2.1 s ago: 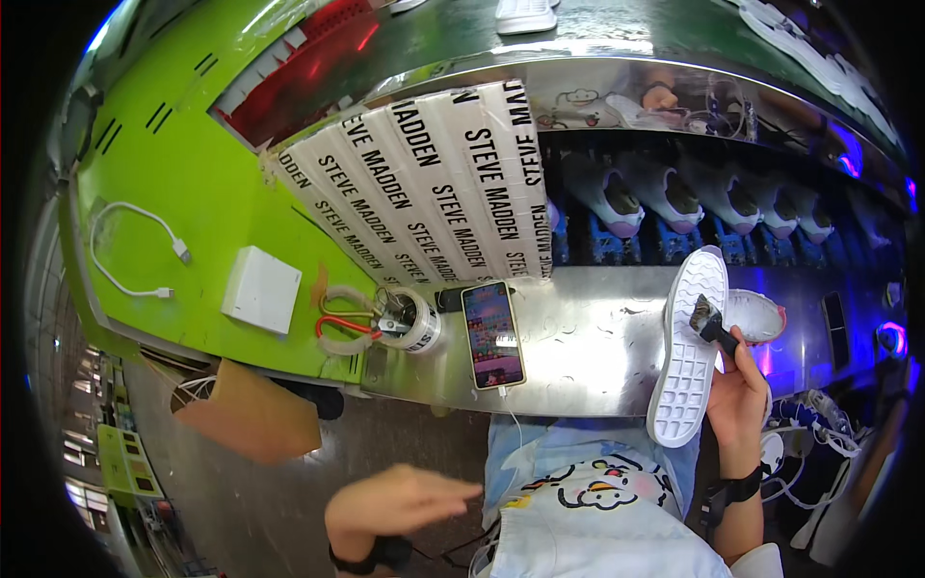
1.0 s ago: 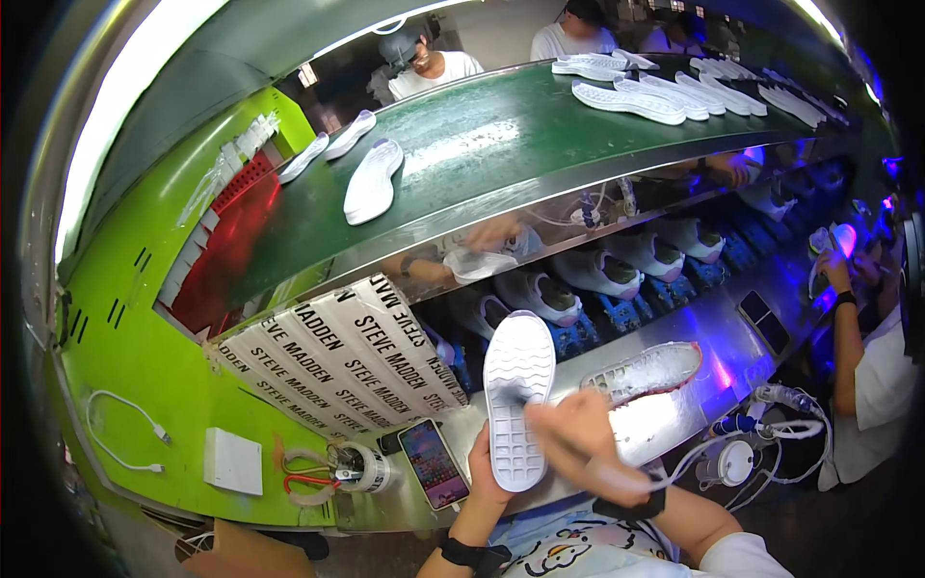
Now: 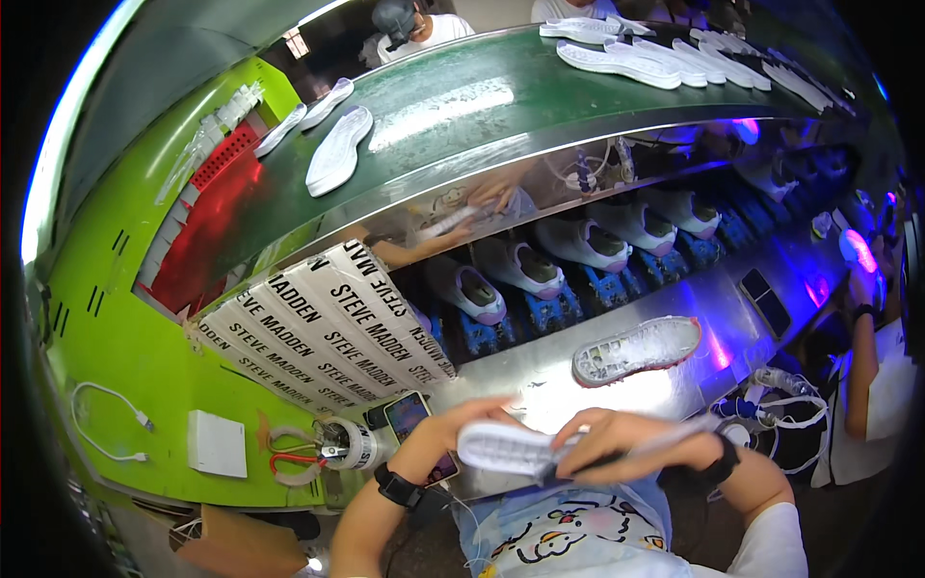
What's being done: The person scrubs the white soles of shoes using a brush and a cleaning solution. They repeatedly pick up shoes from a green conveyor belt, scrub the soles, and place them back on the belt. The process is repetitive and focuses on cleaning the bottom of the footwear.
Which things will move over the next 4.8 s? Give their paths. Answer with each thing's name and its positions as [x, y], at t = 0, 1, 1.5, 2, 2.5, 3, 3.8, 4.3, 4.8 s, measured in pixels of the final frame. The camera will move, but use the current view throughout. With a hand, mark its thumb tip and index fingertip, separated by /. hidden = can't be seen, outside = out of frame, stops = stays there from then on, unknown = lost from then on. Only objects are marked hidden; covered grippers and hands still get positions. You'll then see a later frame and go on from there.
black brush with hose: [585, 462] [555, 450] [589, 462] [628, 425] [663, 393] [601, 393] [555, 479] [613, 443] [573, 417]
white shoe sole: [523, 449] [520, 377] [569, 417] [503, 351] [187, 243] stops
white shoe sole: [338, 150] [338, 150] [338, 150] [338, 150] [314, 159] [551, 411] [534, 391] [548, 450] [523, 398]
left hand: [528, 413]/[547, 428] [486, 378]/[545, 375] [552, 420]/[571, 399] [474, 330]/[514, 325] [291, 168]/[286, 170] [523, 408]/[565, 391] [500, 388]/[542, 378] [529, 402]/[565, 408] [491, 394]/[533, 367]
right hand: [587, 479]/[567, 476] [542, 455]/[527, 457] [578, 483]/[564, 479] [666, 420]/[640, 419] [655, 415]/[651, 388] [614, 406]/[603, 383] [560, 496]/[537, 488] [612, 463]/[593, 454] [565, 422]/[558, 406]

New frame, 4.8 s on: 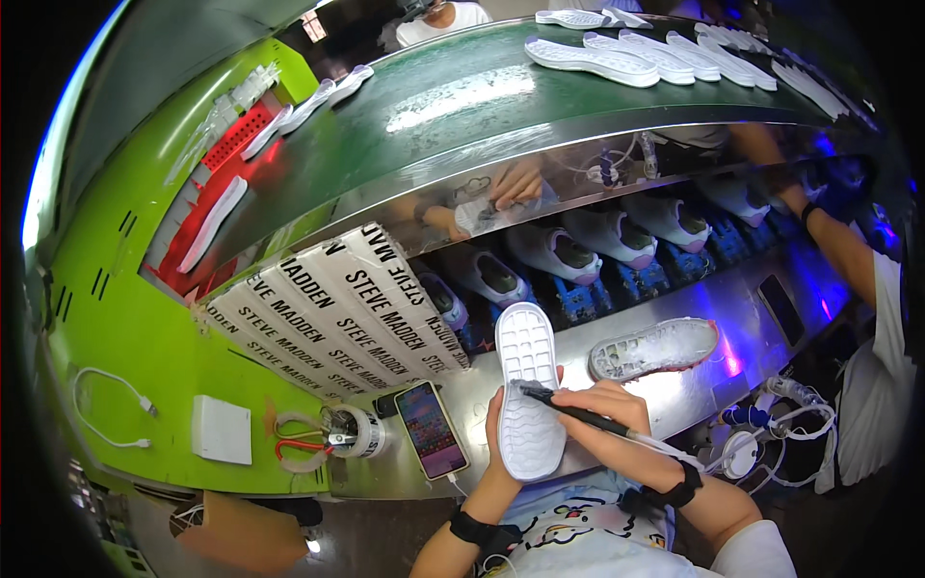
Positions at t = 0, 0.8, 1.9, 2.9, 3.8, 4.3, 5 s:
black brush with hose: [578, 412] [599, 467] [722, 361] [609, 411] [651, 428] [593, 413] [594, 461]
white shoe sole: [529, 392] [582, 399] [232, 188] stops
white shoe sole: [591, 62] [591, 62] [586, 57] [549, 410] [579, 437] [541, 403] [567, 380]
left hand: [497, 388]/[538, 362] [559, 385]/[583, 387] [581, 59]/[551, 73] [516, 409]/[560, 407] [537, 392]/[580, 402] [509, 401]/[552, 375] [534, 379]/[590, 381]
right hand: [570, 417]/[564, 400] [580, 478]/[574, 473] [715, 379]/[720, 345] [579, 452]/[572, 435] [638, 452]/[623, 434] [582, 424]/[575, 406] [583, 478]/[571, 480]

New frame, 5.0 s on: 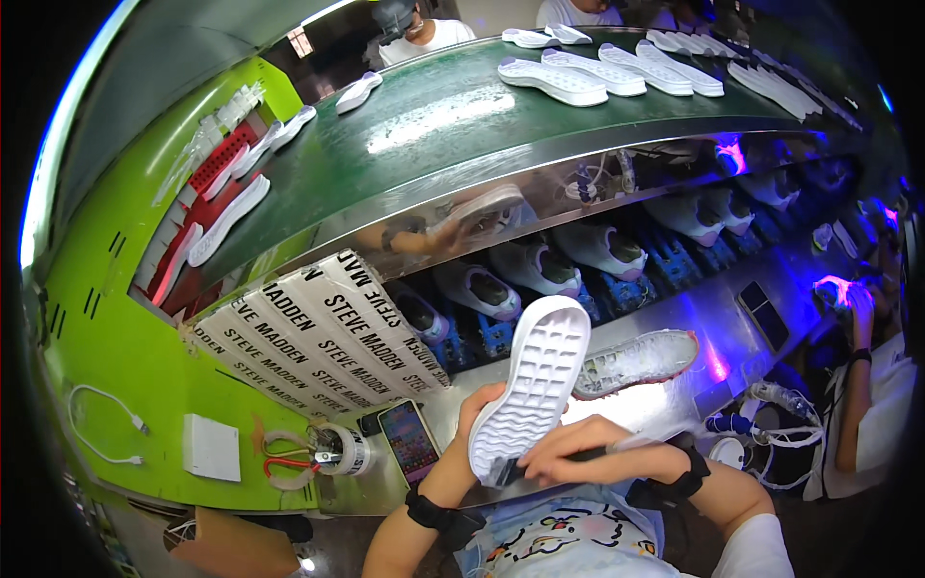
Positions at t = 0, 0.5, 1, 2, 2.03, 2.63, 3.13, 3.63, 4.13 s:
black brush with hose: [556, 460] [601, 459] [667, 379] [670, 320] [647, 326] [552, 383] [563, 385] [567, 387] [573, 383]
white shoe sole: [529, 390] [559, 427] [233, 230] stops
white shoe sole: [552, 81] [552, 81] [552, 81] [510, 185] [498, 235] [525, 408] [536, 410] [541, 413] [545, 408]
left hand: [498, 389]/[550, 389] [544, 418]/[562, 415] [406, 154]/[439, 159] [468, 235]/[465, 244] [457, 306]/[453, 311] [398, 500]/[402, 496] [379, 466]/[376, 456] [379, 460]/[377, 451] [367, 464]/[376, 458]
right hand: [547, 475]/[538, 478] [603, 464]/[592, 462] [672, 391]/[672, 367] [680, 339]/[670, 307] [664, 344]/[654, 310] [568, 386]/[557, 374] [580, 390]/[569, 376] [582, 392]/[573, 379] [589, 388]/[578, 375]

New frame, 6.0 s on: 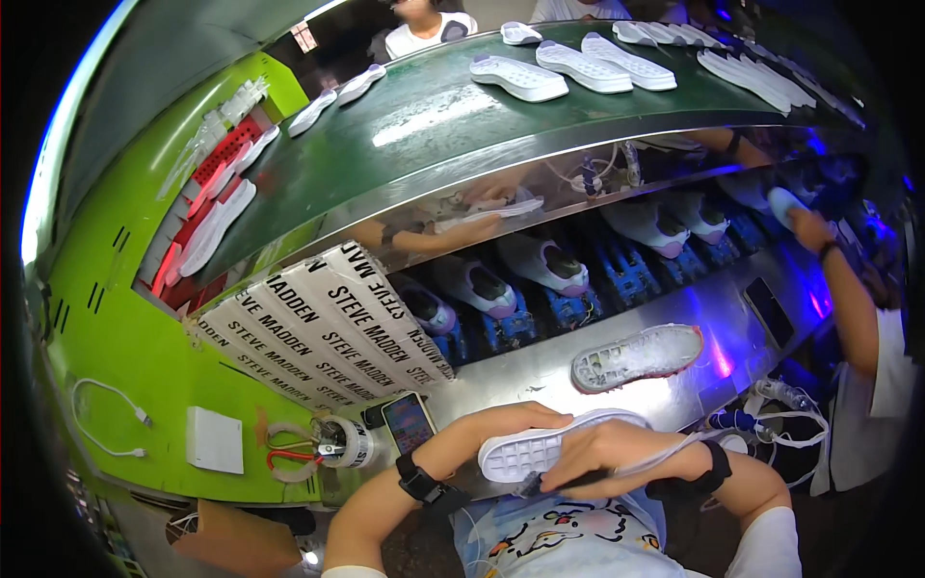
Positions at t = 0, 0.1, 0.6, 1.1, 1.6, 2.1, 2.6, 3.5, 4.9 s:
black brush with hose: [575, 478] [588, 479] [534, 460] [578, 456] [653, 426] [678, 379] [670, 370] [667, 369] [651, 371]
white shoe sole: [556, 447] [531, 450] [524, 387] [561, 376] [580, 411] [224, 239] stops
left hand: [562, 407]/[573, 428] [548, 416]/[562, 432] [490, 393]/[535, 366] [520, 374]/[570, 377] [564, 401]/[582, 396] [364, 450]/[368, 438] [410, 481]/[408, 467] [418, 456]/[417, 438] [391, 455]/[395, 441]
right hand: [576, 493]/[552, 489] [585, 484]/[566, 479] [531, 463]/[520, 445] [564, 466]/[555, 466] [636, 433]/[627, 435] [721, 344]/[699, 368] [706, 351]/[687, 360] [694, 361]/[676, 361] [678, 360]/[657, 362]

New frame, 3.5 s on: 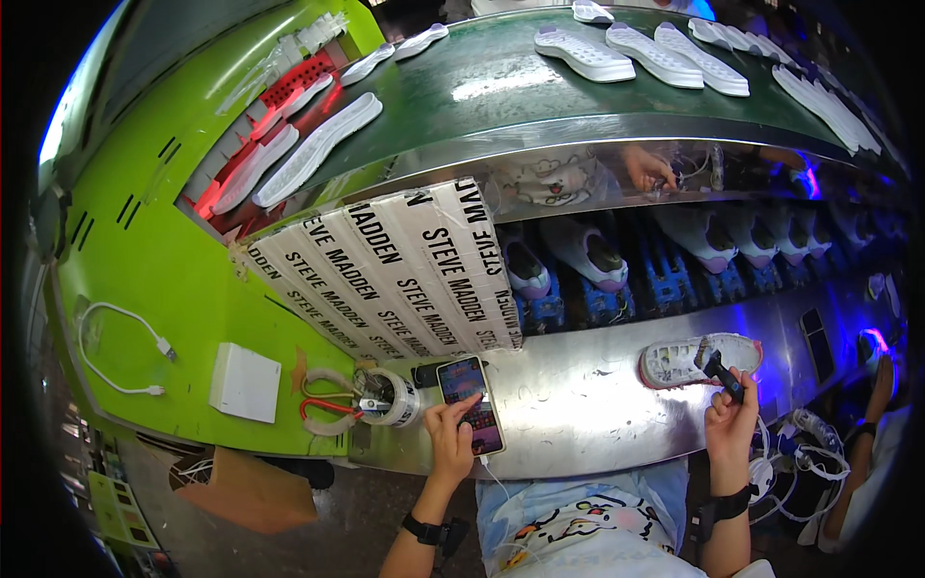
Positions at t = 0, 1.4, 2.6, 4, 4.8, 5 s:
black brush with hose: [723, 376] [705, 375] [723, 348] [655, 370] [622, 423] [620, 447]
white shoe sole: [584, 53] [584, 53] [517, 81] [615, 393] [575, 348] [603, 370]
left hand: [466, 422]/[467, 403] [438, 417]/[443, 403] [521, 66]/[500, 75] [502, 424]/[519, 415] [539, 354]/[592, 354] [571, 365]/[609, 373]
right hand: [749, 373]/[732, 370] [731, 370]/[712, 368] [737, 358]/[731, 342] [666, 382]/[659, 363] [604, 456]/[591, 435] [611, 472]/[590, 457]

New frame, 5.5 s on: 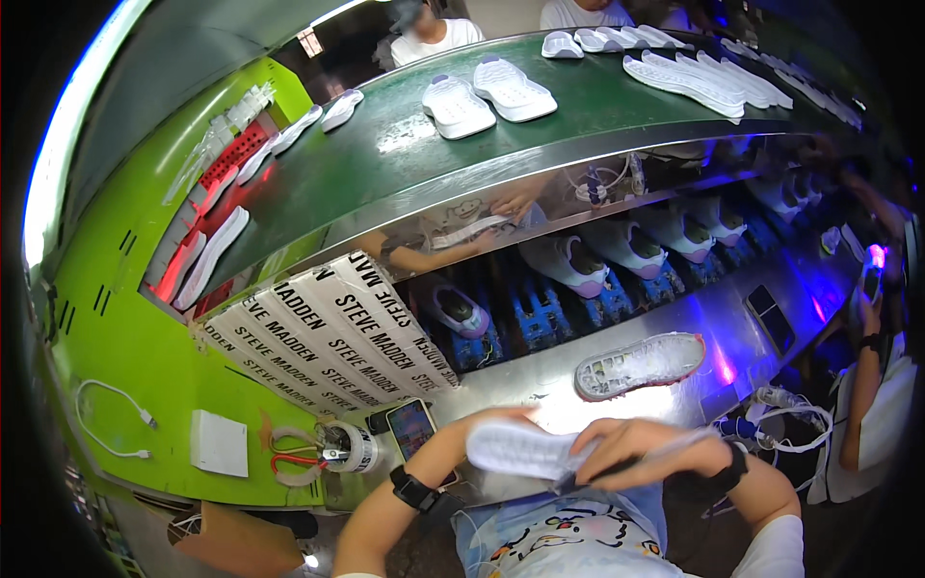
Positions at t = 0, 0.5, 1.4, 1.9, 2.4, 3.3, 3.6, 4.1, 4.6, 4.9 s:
black brush with hose: [607, 470] [560, 433] [591, 458] [638, 423] [675, 386] [635, 439] [566, 465] [574, 470] [611, 437] [547, 489]
white shoe sole: [535, 451] [515, 392] [577, 420] [503, 333] [224, 228] stops
white shoe sole: [457, 107] [457, 107] [457, 107] [457, 107] [428, 108] [445, 362] [550, 419] [553, 409] [557, 431] [529, 420]
left hand: [533, 414]/[554, 432] [485, 400]/[526, 366] [548, 410]/[570, 411] [466, 317]/[517, 329] [442, 108]/[411, 125] [400, 402]/[459, 363] [514, 421]/[553, 410] [523, 403]/[558, 400] [514, 411]/[564, 405] [505, 420]/[550, 396]
right hand: [596, 475]/[577, 469] [535, 463]/[524, 445] [585, 475]/[577, 474] [684, 398]/[663, 409] [672, 403]/[672, 375] [637, 453]/[628, 431] [566, 464]/[559, 445] [558, 497]/[539, 485] [604, 459]/[590, 443] [548, 477]/[539, 462]

